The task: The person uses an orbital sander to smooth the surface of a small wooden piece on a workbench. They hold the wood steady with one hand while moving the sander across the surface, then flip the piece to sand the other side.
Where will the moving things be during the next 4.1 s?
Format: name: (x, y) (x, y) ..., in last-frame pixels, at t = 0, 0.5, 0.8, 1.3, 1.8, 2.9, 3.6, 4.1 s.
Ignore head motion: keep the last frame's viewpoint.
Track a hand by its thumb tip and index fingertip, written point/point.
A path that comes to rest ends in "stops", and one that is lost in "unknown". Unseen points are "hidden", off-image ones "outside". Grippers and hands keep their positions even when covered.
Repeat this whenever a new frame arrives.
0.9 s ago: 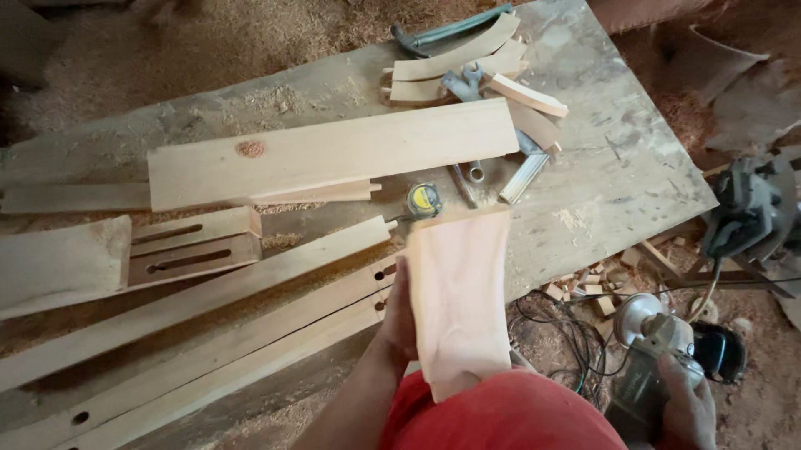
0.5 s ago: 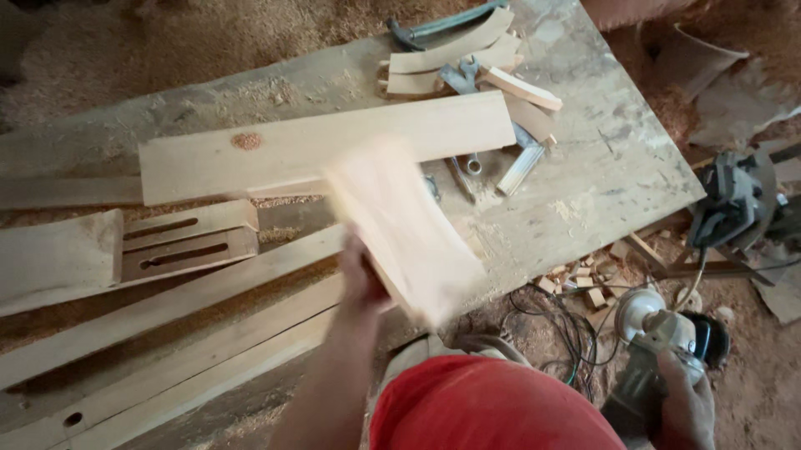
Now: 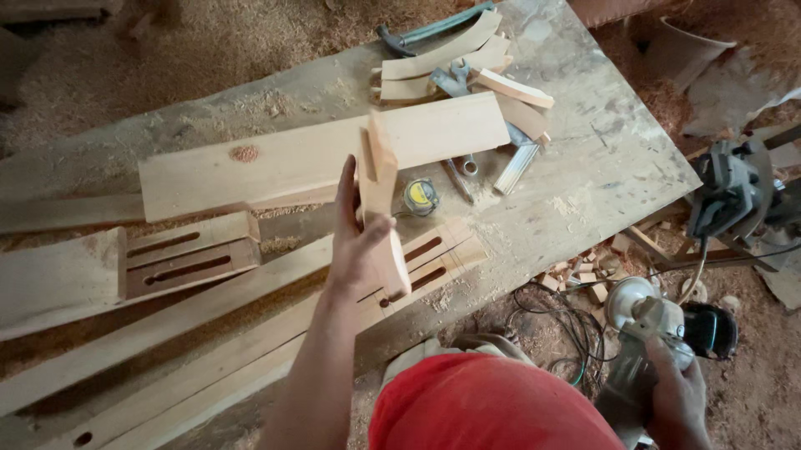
small curved wooden piece: (380, 204) (351, 239) (371, 231) (376, 235) (379, 236) (376, 250) (379, 248) (354, 231)
handheld electric disc sander: (643, 350) (638, 340) (634, 330) (636, 326) (634, 322) (610, 309) (607, 309) (613, 313)
left hand: (383, 222)/(348, 164) (317, 227)/(355, 217) (359, 229)/(339, 218) (374, 232)/(347, 224) (379, 241)/(352, 228) (383, 283)/(355, 254) (388, 282)/(372, 261) (368, 265)/(349, 252)
right hand: (657, 340)/(652, 336) (649, 331)/(646, 324) (644, 322)/(640, 314) (647, 318)/(640, 312) (645, 312)/(642, 309) (614, 301)/(611, 294) (610, 302)/(610, 295) (618, 305)/(618, 299)

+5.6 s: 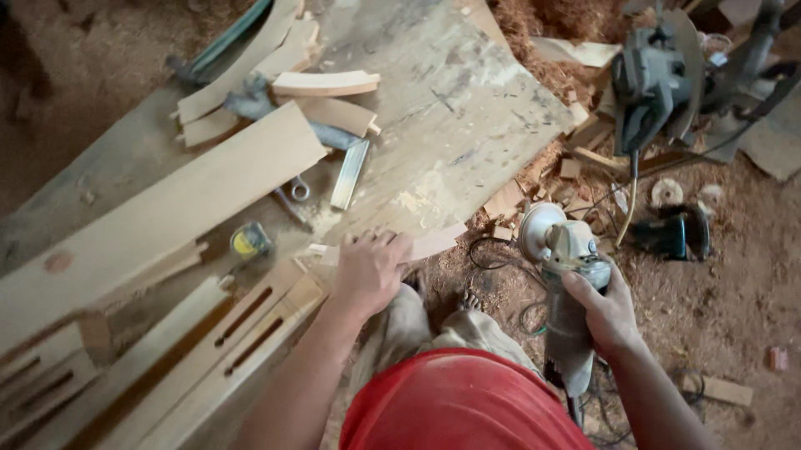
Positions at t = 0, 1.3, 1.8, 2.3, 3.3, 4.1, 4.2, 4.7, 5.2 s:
small curved wooden piece: (390, 249) (399, 229) (396, 231) (395, 234) (394, 234) (394, 235) (394, 235) (395, 234) (392, 241)
handheld electric disc sander: (569, 281) (503, 238) (501, 237) (504, 239) (502, 239) (507, 244) (514, 245) (507, 240) (501, 241)
left hand: (402, 262)/(402, 253) (420, 243)/(401, 234) (426, 251)/(403, 235) (417, 238)/(403, 235) (420, 243)/(400, 236) (420, 238)/(404, 233) (413, 235)/(405, 232) (427, 244)/(403, 237) (424, 254)/(405, 241)
right hand: (569, 276)/(577, 255) (481, 258)/(517, 215) (477, 255)/(513, 214) (484, 258)/(516, 218) (479, 259)/(516, 216) (487, 263)/(523, 225) (495, 262)/(528, 227) (488, 258)/(520, 223) (479, 264)/(517, 219)

